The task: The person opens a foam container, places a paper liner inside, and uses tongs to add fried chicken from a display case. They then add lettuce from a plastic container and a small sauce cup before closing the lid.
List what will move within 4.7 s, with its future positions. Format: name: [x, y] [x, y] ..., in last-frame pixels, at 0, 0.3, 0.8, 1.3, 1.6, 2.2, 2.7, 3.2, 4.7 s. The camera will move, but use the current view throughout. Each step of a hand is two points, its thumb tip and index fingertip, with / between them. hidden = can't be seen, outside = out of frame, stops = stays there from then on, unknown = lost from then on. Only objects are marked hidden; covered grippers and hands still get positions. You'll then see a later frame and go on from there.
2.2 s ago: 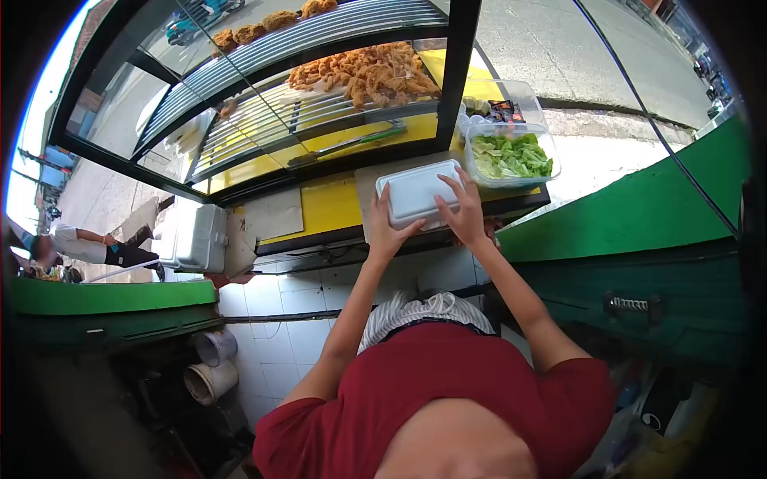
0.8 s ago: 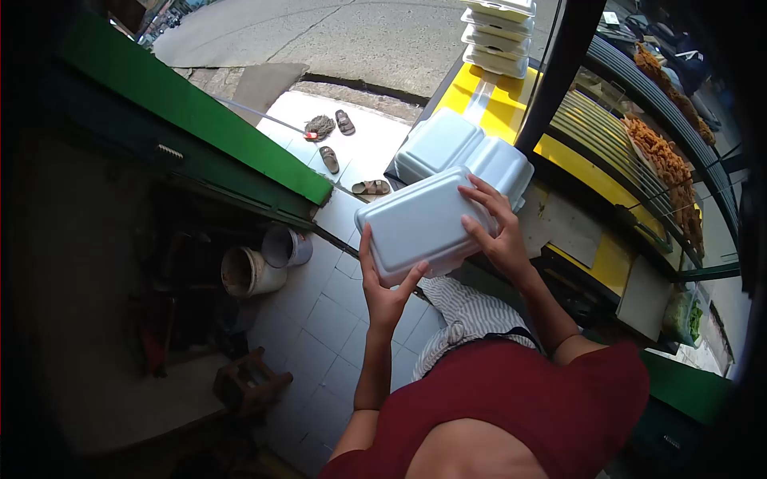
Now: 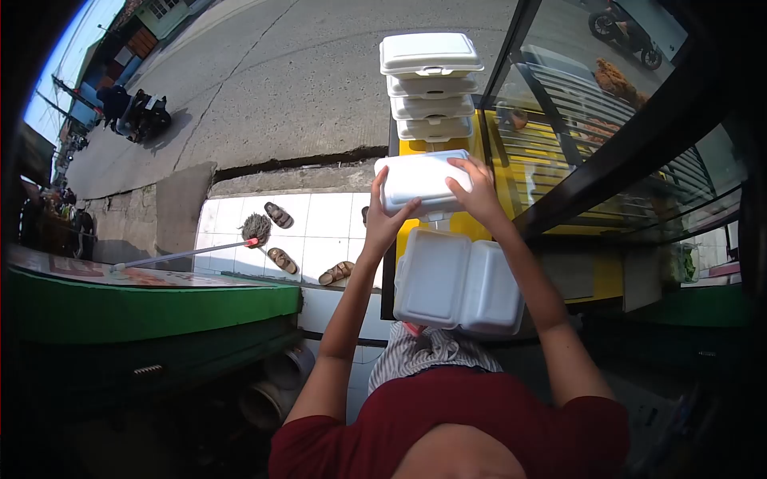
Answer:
closed white foam container: [423, 182] [432, 165] [434, 166] [444, 177] stops
white foam clamshell container: [461, 283] [461, 283] [461, 283] [461, 283] [464, 279] [471, 275] [476, 270] [497, 291] [475, 283]
left hand: [420, 202]/[389, 168] [428, 180]/[405, 151] [423, 185]/[401, 160] [412, 310]/[394, 268] [431, 325]/[394, 276] [424, 324]/[391, 285] [420, 322]/[403, 288] [434, 327]/[435, 303] [463, 302]/[420, 259]
right hand: [449, 181]/[452, 162] [450, 164]/[459, 147] [446, 174]/[465, 159] [443, 332]/[436, 291] [444, 330]/[432, 299] [441, 334]/[422, 328] [442, 326]/[425, 322] [499, 313]/[464, 309] [533, 307]/[544, 296]

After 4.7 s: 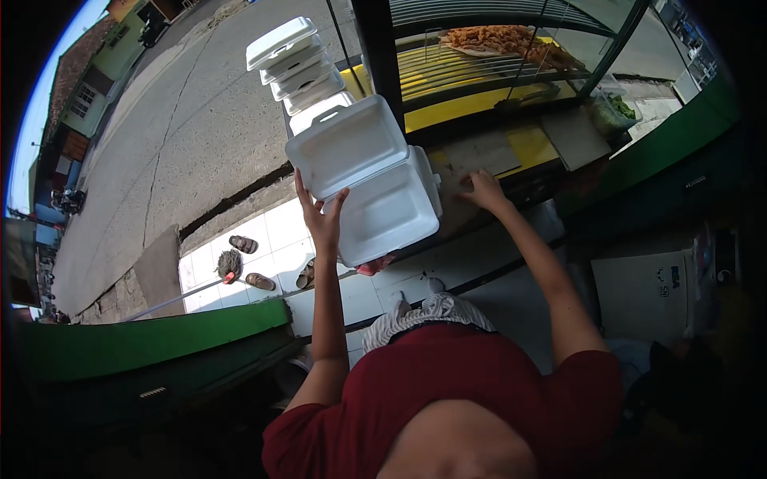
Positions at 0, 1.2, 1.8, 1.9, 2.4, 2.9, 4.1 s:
white foam clamshell container: [366, 180] [370, 173] [367, 172] [368, 172] [364, 172] [345, 170] [353, 165]
brown paper liner: [488, 156] [446, 111] [388, 202] [389, 204] [381, 206] [354, 196] [374, 204]
left hand: [348, 189]/[296, 168] [353, 187]/[300, 174] [322, 179]/[330, 168] [322, 177]/[331, 167] [318, 177]/[324, 167] [310, 179]/[293, 166] [390, 222]/[368, 188]
right hand: [456, 195]/[465, 182] [489, 129]/[486, 120] [429, 229]/[416, 229] [430, 231]/[418, 231] [414, 236]/[398, 219] [360, 234]/[359, 212] [398, 178]/[377, 141]

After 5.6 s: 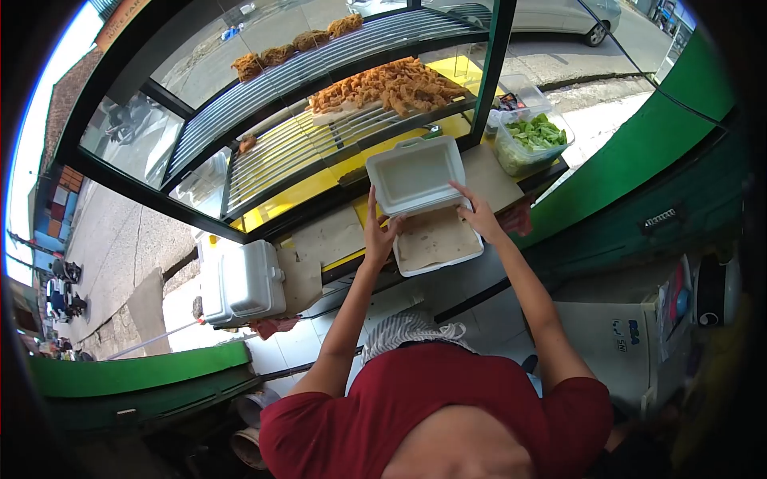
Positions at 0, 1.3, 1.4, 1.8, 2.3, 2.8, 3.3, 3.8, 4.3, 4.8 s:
white foam clamshell container: [425, 208] [419, 181] [419, 182] [415, 184] [415, 184] [421, 178] [424, 177] [389, 192] [372, 198] [370, 207]
brown paper liner: [435, 237] [433, 198] [434, 198] [426, 198] [425, 200] [400, 230] stops
sliding glass panel: [389, 90] [389, 90] [389, 90] [389, 90] [389, 90] [389, 90] [389, 81] [345, 103] [282, 115] [272, 126]
left hand: [403, 217]/[371, 185] [419, 208]/[399, 185] [428, 207]/[412, 188] [436, 213]/[429, 202] [428, 210]/[419, 199] [388, 199]/[364, 195] [389, 197]/[375, 189] [357, 212]/[341, 206] [345, 216]/[330, 210] [344, 228]/[327, 220]
right hand: [462, 212]/[452, 183] [441, 185]/[439, 172] [441, 185]/[439, 172] [438, 178]/[438, 169] [428, 204]/[425, 187] [440, 153]/[435, 140] [473, 70]/[464, 67] [408, 88]/[400, 84] [330, 125]/[328, 113] [358, 156]/[350, 144]

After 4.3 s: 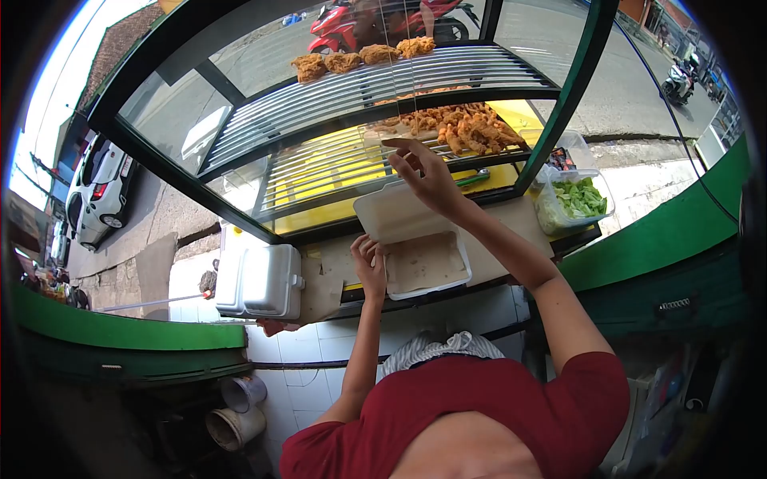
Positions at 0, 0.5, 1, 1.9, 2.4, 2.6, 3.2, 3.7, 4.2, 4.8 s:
white foam clamshell container: [413, 239] [409, 248] [415, 243] [431, 247] [435, 244] [434, 245] [427, 242] [431, 248] [431, 253] [436, 258]
metal tongs with green handles: [465, 181] [465, 181] [452, 184] [491, 202] [502, 213] [499, 212] [527, 199] [522, 145] [508, 147] [502, 151]
left hand: [380, 245]/[366, 235] [376, 255]/[361, 243] [377, 261]/[360, 251] [384, 260]/[368, 249] [388, 256]/[373, 245] [387, 259]/[370, 248] [384, 257]/[368, 247] [390, 260]/[376, 249] [389, 264]/[375, 253] [393, 267]/[378, 255]
right hand: [390, 161]/[389, 144] [410, 197]/[404, 182] [456, 182]/[458, 175] [489, 220]/[495, 212] [497, 234]/[513, 211] [493, 230]/[513, 197] [547, 221]/[545, 194] [530, 148]/[522, 137] [517, 160]/[508, 138] [515, 167]/[506, 145]

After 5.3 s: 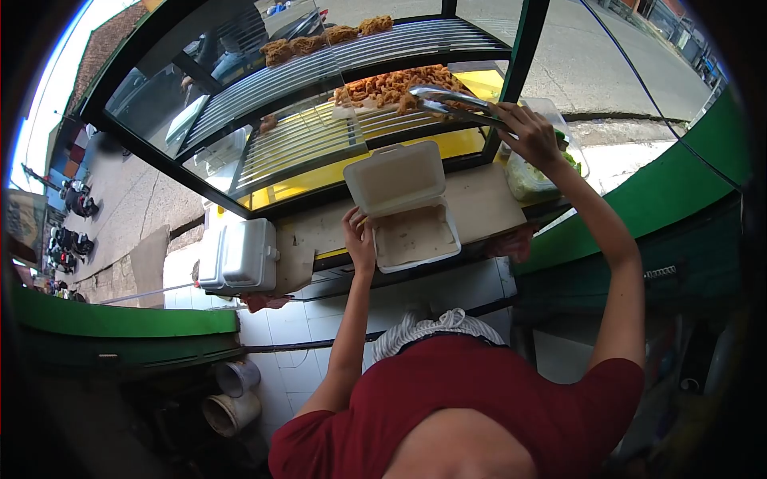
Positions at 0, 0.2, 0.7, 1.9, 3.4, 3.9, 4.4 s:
white foam clamshell container: [404, 208] [412, 200] stops
metal tongs with green handles: [477, 110] [482, 117] [467, 202] [461, 206] [405, 97] [416, 98] [436, 101]
fried chicken piece: [409, 103] [414, 107] [410, 212] [395, 227] stops
fried chicken piece: hidden hidden hidden hidden [371, 101] [384, 96] [399, 100]
left hand: [369, 219]/[356, 208] [377, 208]/[365, 197] [381, 203]/[377, 199] [379, 205]/[373, 193] [373, 213]/[372, 202] stops
right hand: [501, 130]/[491, 104] [517, 140]/[506, 112] [492, 203]/[474, 195] [488, 211]/[463, 191] [411, 106]/[417, 97] [425, 105]/[424, 101] [447, 112]/[439, 91]

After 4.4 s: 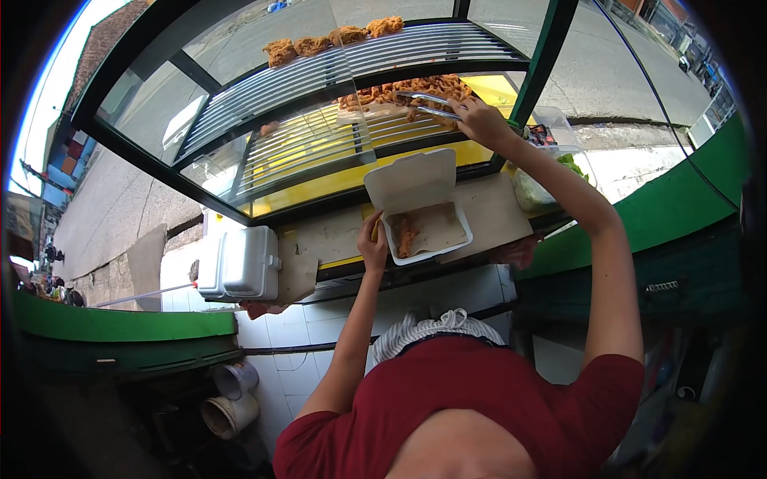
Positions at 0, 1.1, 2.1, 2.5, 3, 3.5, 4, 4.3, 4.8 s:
metal tongs with green handles: [448, 109] [468, 208] [430, 103] [424, 89] [426, 91] [436, 91] [443, 94] [451, 94] [474, 126]
fried chicken piece: [409, 107] [407, 227] stops
small fried chicken piece: hidden hidden hidden hidden hidden [412, 90] [414, 92] [417, 88] [411, 118]
right hand: [459, 121]/[452, 99] [490, 216]/[468, 195] [435, 112]/[441, 101] [427, 93]/[428, 83] [429, 91]/[429, 65] [446, 99]/[444, 83] [455, 104]/[454, 96] [457, 103]/[456, 90] [501, 148]/[489, 120]

